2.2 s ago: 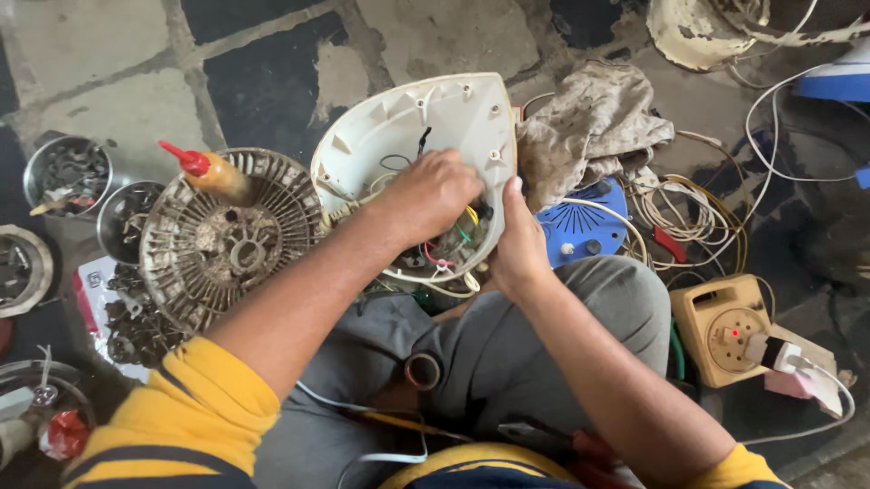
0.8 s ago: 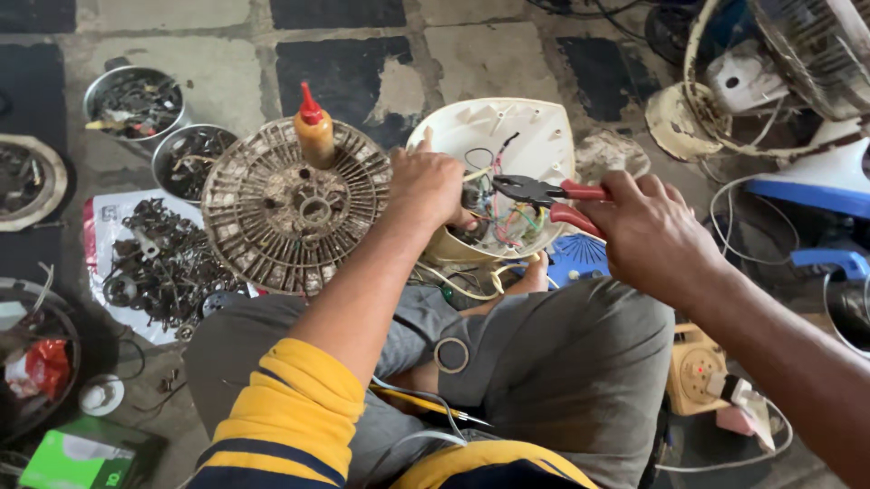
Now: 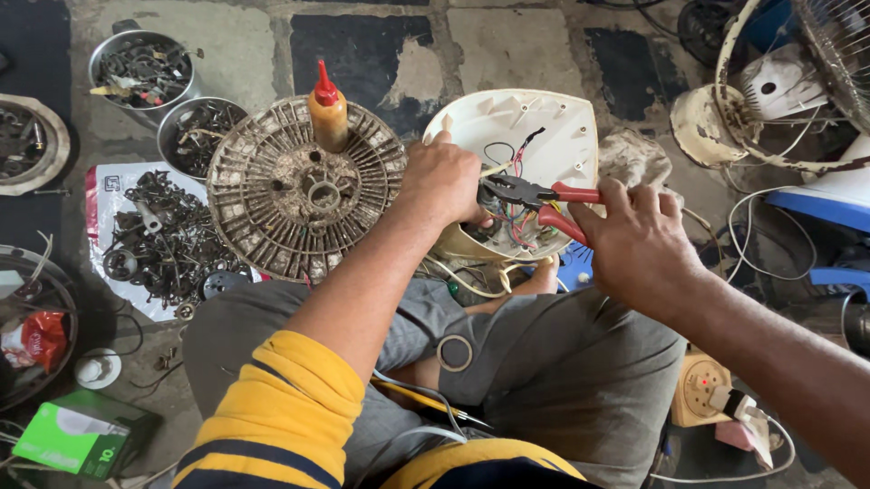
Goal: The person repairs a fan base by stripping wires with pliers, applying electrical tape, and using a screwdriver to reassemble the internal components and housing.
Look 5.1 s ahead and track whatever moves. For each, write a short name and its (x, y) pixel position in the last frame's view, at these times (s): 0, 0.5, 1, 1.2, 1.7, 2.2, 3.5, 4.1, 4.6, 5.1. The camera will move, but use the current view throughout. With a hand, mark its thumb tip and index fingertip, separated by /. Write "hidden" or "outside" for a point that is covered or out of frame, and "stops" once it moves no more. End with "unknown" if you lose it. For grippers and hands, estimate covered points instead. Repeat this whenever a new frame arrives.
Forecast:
cream plastic fan base housing with wires: (514, 170) (513, 170) (516, 168) (516, 170) (517, 168) (519, 171) (506, 158) stops
red-handled pliers: (544, 202) (537, 199) (539, 185) (534, 172) (536, 188) (624, 189) (469, 344) (472, 334) stops
left hand: (485, 229)/(460, 184) (481, 226)/(462, 181) (482, 226)/(463, 181) (482, 226)/(462, 182) (486, 226)/(466, 180) (497, 190)/(491, 158) (483, 198)/(478, 199) (528, 330)/(534, 322) (469, 425)/(468, 422) (461, 411)/(459, 409)
right hand: (599, 249)/(573, 203) (598, 232)/(575, 211) (596, 188)/(574, 168) (599, 166)/(570, 144) (599, 206)/(584, 181) (666, 231)/(648, 187) (538, 406)/(541, 371) (548, 450)/(544, 435) (658, 343)/(659, 346) (565, 351)/(563, 343)

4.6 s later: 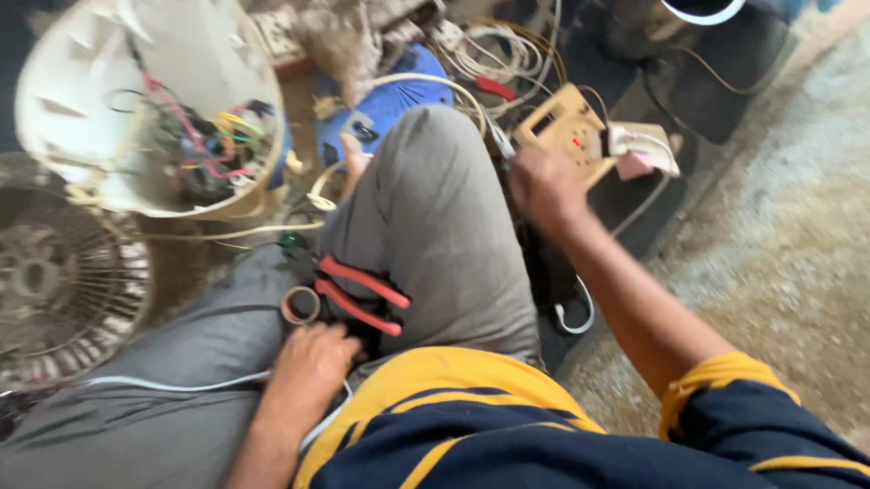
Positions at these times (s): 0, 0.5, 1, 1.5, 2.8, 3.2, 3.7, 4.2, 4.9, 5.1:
cream plastic fan base housing with wires: (160, 106) (160, 106) (160, 106) (160, 106) (160, 106) (142, 98) (151, 102) (152, 100) (156, 103) (158, 104)
short green-handled screwdriver: (288, 243) (288, 243) (288, 243) (259, 250) (210, 45) (120, 66) (124, 78) (139, 82) (102, 98) (126, 89)
black electrical tape roll: (300, 306) (300, 306) (315, 294) (294, 288) (234, 269) stops
left hand: (354, 357)/(356, 354) (353, 347)/(354, 346) (360, 331)/(357, 325) (340, 328)/(344, 318) (129, 183)/(122, 149) (129, 149)/(140, 114) (139, 154)/(147, 116) (141, 155)/(148, 117) (139, 152)/(153, 125) (143, 157)/(144, 123)
right hand: (511, 168)/(515, 169) (467, 224)/(464, 217) (518, 38)/(511, 17) (280, 250)/(259, 247) (135, 43)/outside (20, 63)/outside (32, 66)/outside (65, 81)/(23, 69) outside outside

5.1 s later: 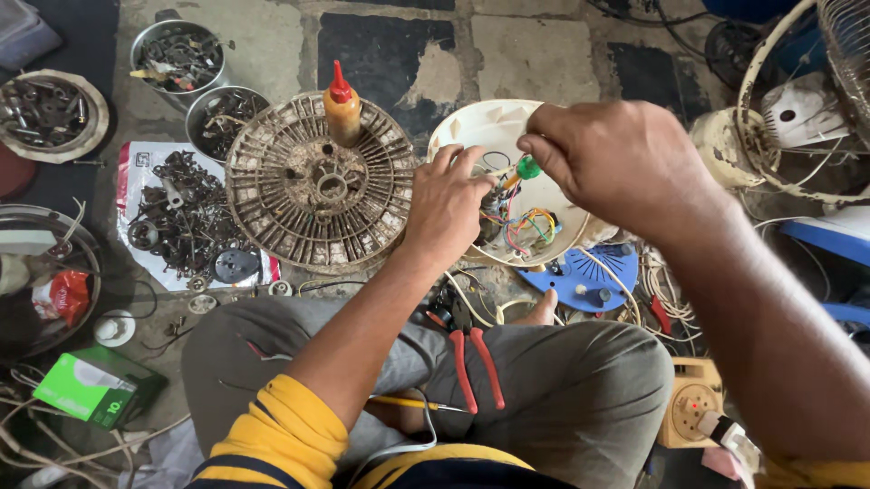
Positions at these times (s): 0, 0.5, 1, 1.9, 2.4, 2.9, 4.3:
cream plastic fan base housing with wires: (513, 179) (514, 177) (518, 178) (516, 176) (520, 176) (519, 175) (557, 186)
short green-handled screwdriver: (525, 170) (530, 163) (528, 166) (534, 161) (533, 165) (541, 155) (445, 304)
oil bottle with red nozzle: (343, 111) (343, 111) (343, 111) (343, 111) (343, 111) (343, 111) (436, 122)
left hand: (473, 201)/(494, 183) (475, 198)/(494, 180) (490, 190)/(496, 190) (506, 199)/(501, 183) (498, 200)/(503, 183) (495, 200)/(503, 182) (424, 156)/(419, 148)
right hand: (535, 155)/(541, 133) (539, 166)/(534, 128) (541, 158)/(537, 129) (545, 170)/(531, 128) (551, 155)/(555, 122) (546, 173)/(540, 124) (536, 290)/(543, 259)

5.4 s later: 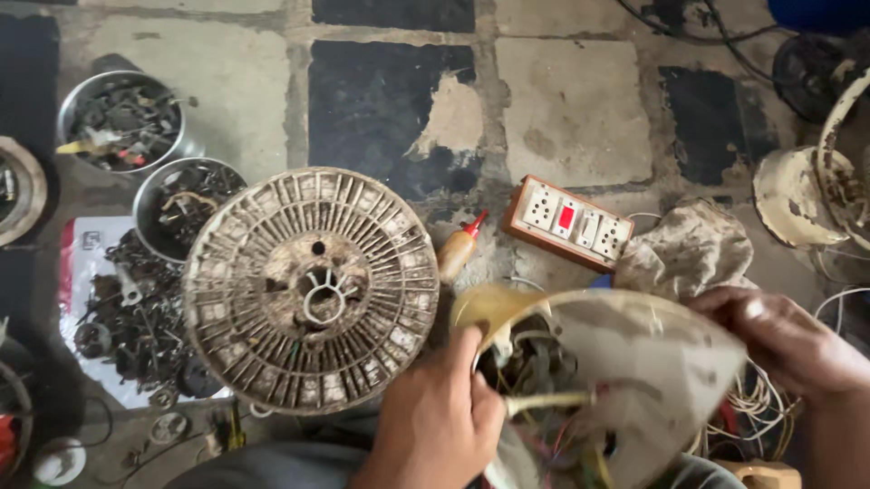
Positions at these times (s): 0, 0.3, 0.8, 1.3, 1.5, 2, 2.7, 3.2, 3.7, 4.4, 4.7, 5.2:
cream plastic fan base housing with wires: (598, 387) (587, 393) (580, 390) (592, 336) (571, 300) (566, 300) stops
oil bottle with red nozzle: (458, 250) (458, 250) (475, 252) (864, 223) (794, 368) (650, 325) (636, 312) (636, 307) (638, 304) (636, 298) stops
left hand: (483, 385)/(481, 330) (499, 430)/(520, 357) (499, 419)/(525, 360) (459, 293)/(471, 249) (460, 284)/(469, 243) (463, 280)/(469, 236) stops
right hand: (729, 294)/(687, 296) (555, 236)/(554, 215) (456, 264)/(474, 277) (747, 221)/(804, 165) (727, 318)/(786, 272) (662, 315)/(661, 281) (646, 310)/(639, 281) stops

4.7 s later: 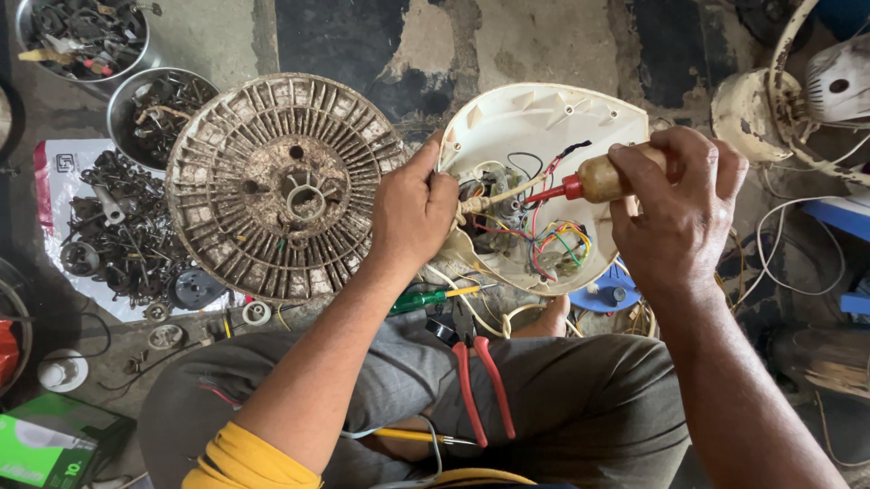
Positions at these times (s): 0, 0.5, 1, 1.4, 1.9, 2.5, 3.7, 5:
cream plastic fan base housing with wires: (541, 183) (541, 182) (543, 184) (545, 186) (572, 184) (569, 181) (573, 170) (573, 170)
oil bottle with red nozzle: (608, 177) (606, 175) (608, 177) (611, 180) (326, 121) (267, 86) stops
small white plastic fan nut: (306, 200) (306, 200) (306, 200) (306, 200) (306, 200) (306, 200) (327, 183) (293, 161)
left hand: (443, 172)/(446, 129) (440, 171)/(442, 128) (442, 172)/(440, 131) (443, 173)/(442, 130) (471, 184)/(448, 134) (476, 170)/(454, 121) (337, 222)/(309, 167) (282, 189)/(281, 175)
right hand: (626, 199)/(616, 164) (620, 199)/(613, 164) (622, 199)/(614, 165) (617, 202)/(620, 164) (323, 173)/(327, 89) (296, 120)/(293, 50) (623, 234)/(616, 220) (537, 190)/(532, 179)

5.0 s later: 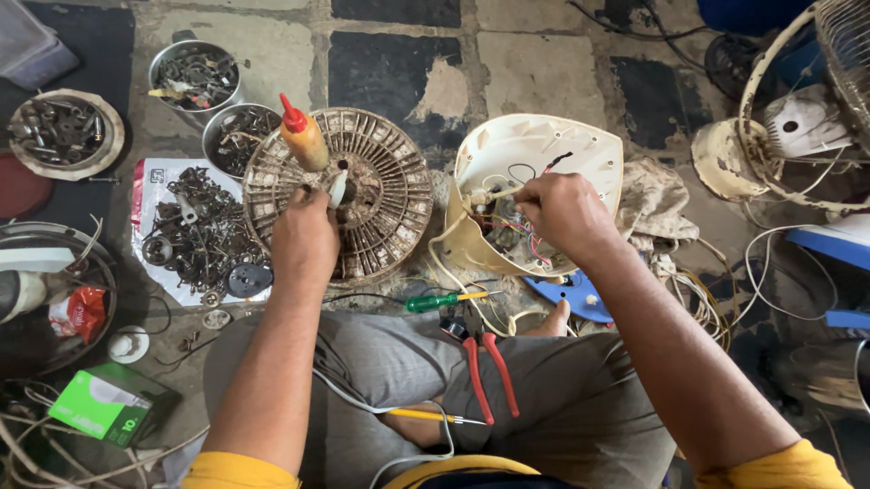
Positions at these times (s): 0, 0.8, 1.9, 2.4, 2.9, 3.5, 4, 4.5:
short green-handled screwdriver: (446, 299) (446, 299) (446, 299) (446, 299) (446, 299) (446, 299) (446, 299) (472, 302)
long yellow-shafted screwdriver with green handle: (420, 414) (420, 414) (420, 414) (420, 414) (435, 410) (505, 418) (520, 388) (502, 371)
left hand: (327, 212)/(327, 201) (331, 212)/(334, 198) (284, 255)/(273, 245) (310, 228)/(303, 216) (205, 298)/(198, 286) (276, 308)/(272, 289) (464, 322)/(463, 316) (459, 308)/(456, 296)
right hand: (526, 206)/(522, 199) (517, 202)/(532, 202) (650, 338)/(656, 334) (524, 402)/(517, 381) (480, 432)/(479, 415) (599, 424)/(587, 408) (628, 341)/(623, 334) (541, 356)/(539, 326)

